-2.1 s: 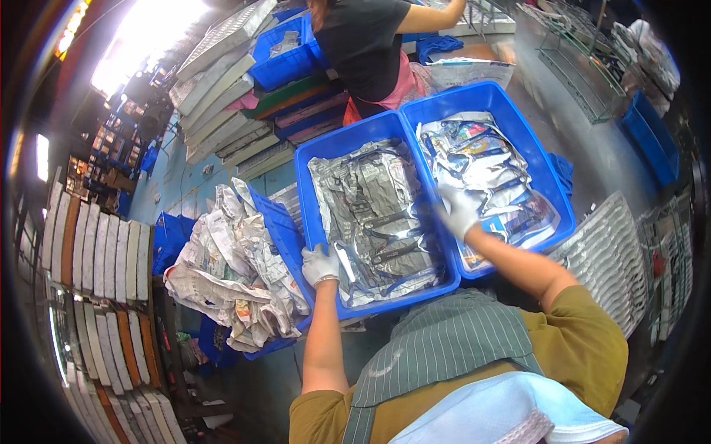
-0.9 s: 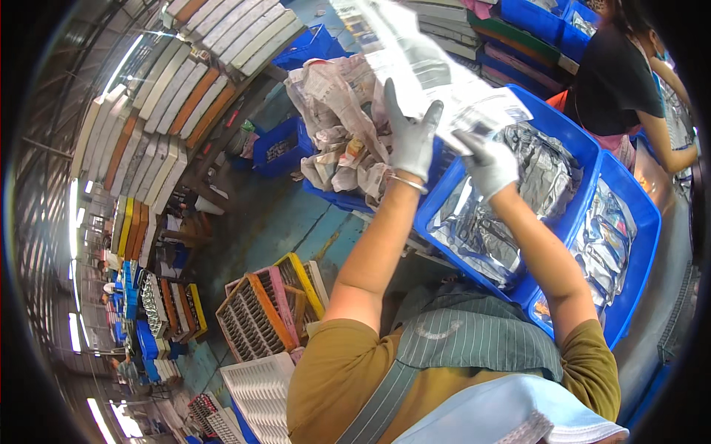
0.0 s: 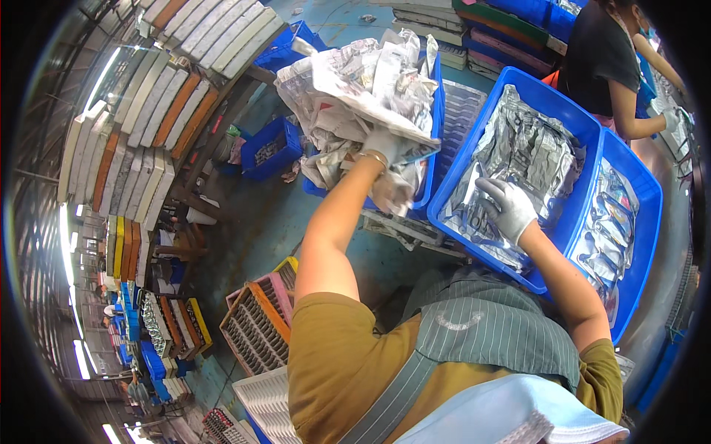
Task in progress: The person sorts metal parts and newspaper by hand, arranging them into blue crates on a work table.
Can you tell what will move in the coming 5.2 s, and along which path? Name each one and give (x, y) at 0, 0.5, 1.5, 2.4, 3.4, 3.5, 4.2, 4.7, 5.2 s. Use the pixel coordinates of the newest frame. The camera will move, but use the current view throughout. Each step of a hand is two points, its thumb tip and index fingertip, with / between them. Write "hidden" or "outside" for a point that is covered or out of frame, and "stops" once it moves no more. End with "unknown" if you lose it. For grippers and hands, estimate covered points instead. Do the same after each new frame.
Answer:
printed newspaper sheet: (372, 109) (392, 116) (428, 85) (439, 76) stops
left hand: (403, 142)/(398, 130) (400, 141)/(390, 130) (424, 142)/(421, 127) (228, 421)/(122, 390) (548, 239)/(553, 217) (536, 241)/(541, 221) (549, 259)/(546, 227) (546, 241)/(540, 212) (550, 238)/(540, 215)
right hand: (485, 203)/(478, 182) (423, 144)/(436, 129) (487, 195)/(474, 197) (535, 243)/(538, 234) (542, 249)/(545, 237) (545, 248)/(547, 238) (622, 303)/(635, 306) (618, 309)/(621, 308) (618, 307)/(620, 305)

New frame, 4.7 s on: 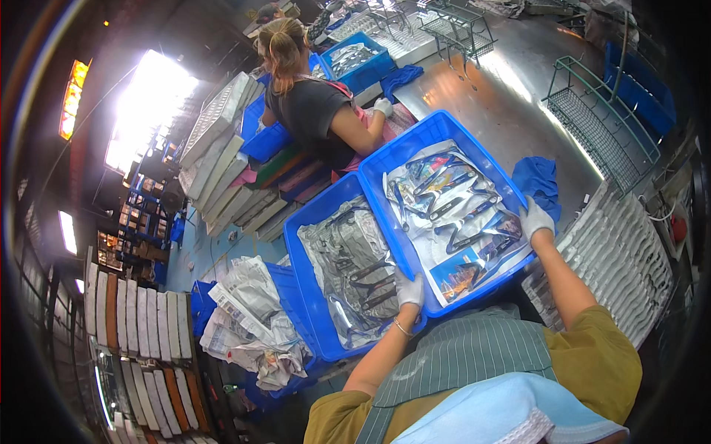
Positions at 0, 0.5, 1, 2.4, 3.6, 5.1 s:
left hand: (418, 273)/(396, 265) (416, 269)/(397, 266) (418, 267)/(397, 265) (414, 266)/(395, 264) (431, 251)/(417, 253) (371, 345)/(365, 337)

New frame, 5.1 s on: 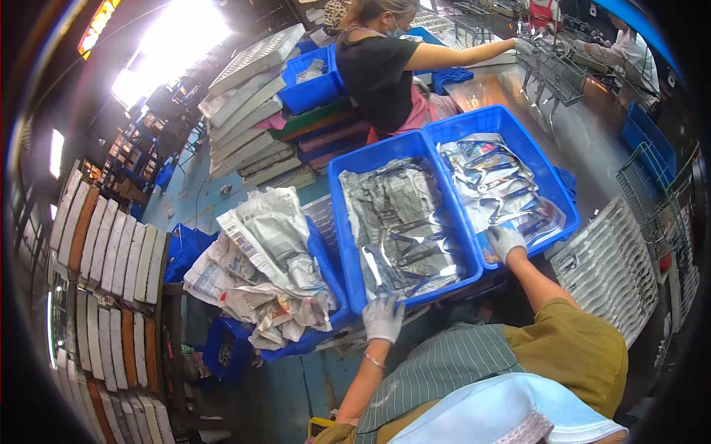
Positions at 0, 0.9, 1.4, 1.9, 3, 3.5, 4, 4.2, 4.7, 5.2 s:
shiny metal handle part: hidden (576, 106) (576, 106) (566, 119) (507, 124) (363, 256) (355, 247) (364, 227) (396, 170) hidden
left hand: (403, 305)/(396, 296) (445, 268)/(431, 255) (454, 243)/(431, 233) (454, 248)/(432, 235) (470, 222)/(442, 205) (370, 285)/(367, 284) (363, 277)/(373, 274) (368, 256)/(375, 246) (403, 269)/(402, 264) (475, 247)/(470, 229)
right hand: (489, 230)/(493, 227) (480, 244)/(481, 246) (556, 157)/(555, 156) (549, 133)/(551, 130) (489, 172)/(475, 167) (399, 207)/(400, 212) (377, 242)/(376, 238) (383, 261)/(370, 236) (399, 197)/(391, 178) (527, 157)/(526, 154)

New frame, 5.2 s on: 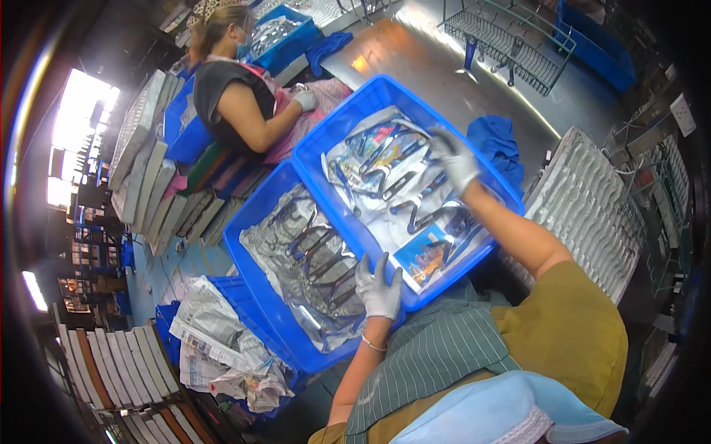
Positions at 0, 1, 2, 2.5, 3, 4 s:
shiny metal handle part: (508, 67) (540, 89) (444, 113) (288, 268) (273, 330) (274, 244)
shiny metal handle part: (468, 58) (468, 58) (440, 81) (323, 268) (302, 209) hidden
left hand: (397, 272)/(385, 256) (394, 268)/(387, 260) (402, 261)/(396, 254) (344, 282)/(341, 273) (316, 335)/(319, 333) (286, 256)/(278, 253)
right hand: (431, 142)/(430, 134) (523, 85)/(518, 82) (462, 65)/(444, 61) (310, 259)/(311, 269) (303, 178)/(295, 187) (481, 170)/(474, 162)

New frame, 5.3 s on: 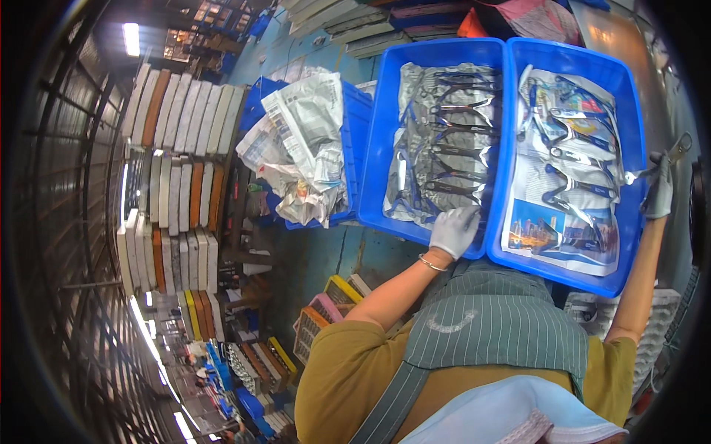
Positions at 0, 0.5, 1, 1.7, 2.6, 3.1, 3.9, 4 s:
printed newspaper sheet: (306, 120) (306, 120) (306, 120) (306, 120) (351, 124) (444, 139) stops
shiny metal handle part: (660, 162) (439, 80) (418, 98) hidden hidden hidden hidden hidden
left hand: (477, 219)/(475, 210) (417, 210)/(415, 199) (403, 215)/(401, 206) (307, 151)/(288, 151) (310, 120)/(328, 107) (403, 116)/(411, 113) (439, 228)/(449, 226) (438, 228)/(451, 227)
right hand: (662, 159)/(655, 153) (454, 87)/(456, 80) (444, 89)/(432, 82) (401, 113)/(399, 106) (377, 127)/(373, 115) (496, 114)/(507, 115) (500, 117)/(518, 119) (502, 117)/(522, 119)

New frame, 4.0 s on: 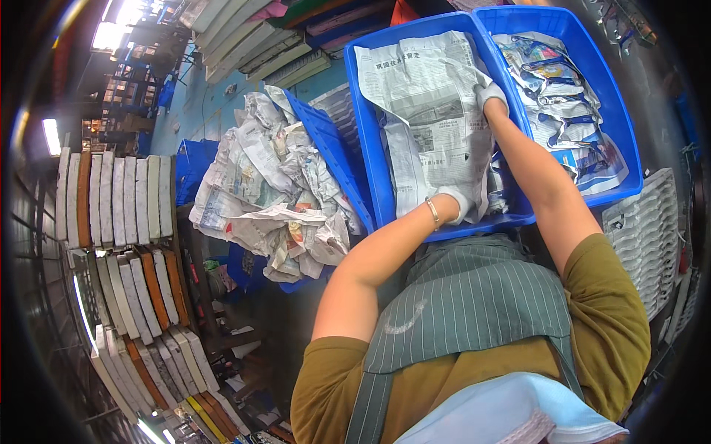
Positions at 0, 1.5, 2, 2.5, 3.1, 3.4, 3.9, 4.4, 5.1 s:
printed newspaper sheet: (431, 120) (440, 123) (439, 121) (422, 124) (436, 113) (451, 116) stops
left hand: (456, 219)/(465, 213) (392, 112)/(386, 124) (423, 137)/(408, 120) (412, 133)/(385, 125) (458, 159)/(443, 130) (447, 158)/(433, 131) (446, 157)/(433, 133) (526, 154)/(512, 129) (517, 149)/(506, 137)
right hand: (472, 86)/(487, 84) (463, 225)/(453, 208) (460, 221)/(449, 204) (453, 118)/(467, 94) (500, 214)/(499, 211) (472, 214)/(479, 207) (558, 184)/(554, 175) (614, 149)/(622, 140) (615, 146)/(612, 141)

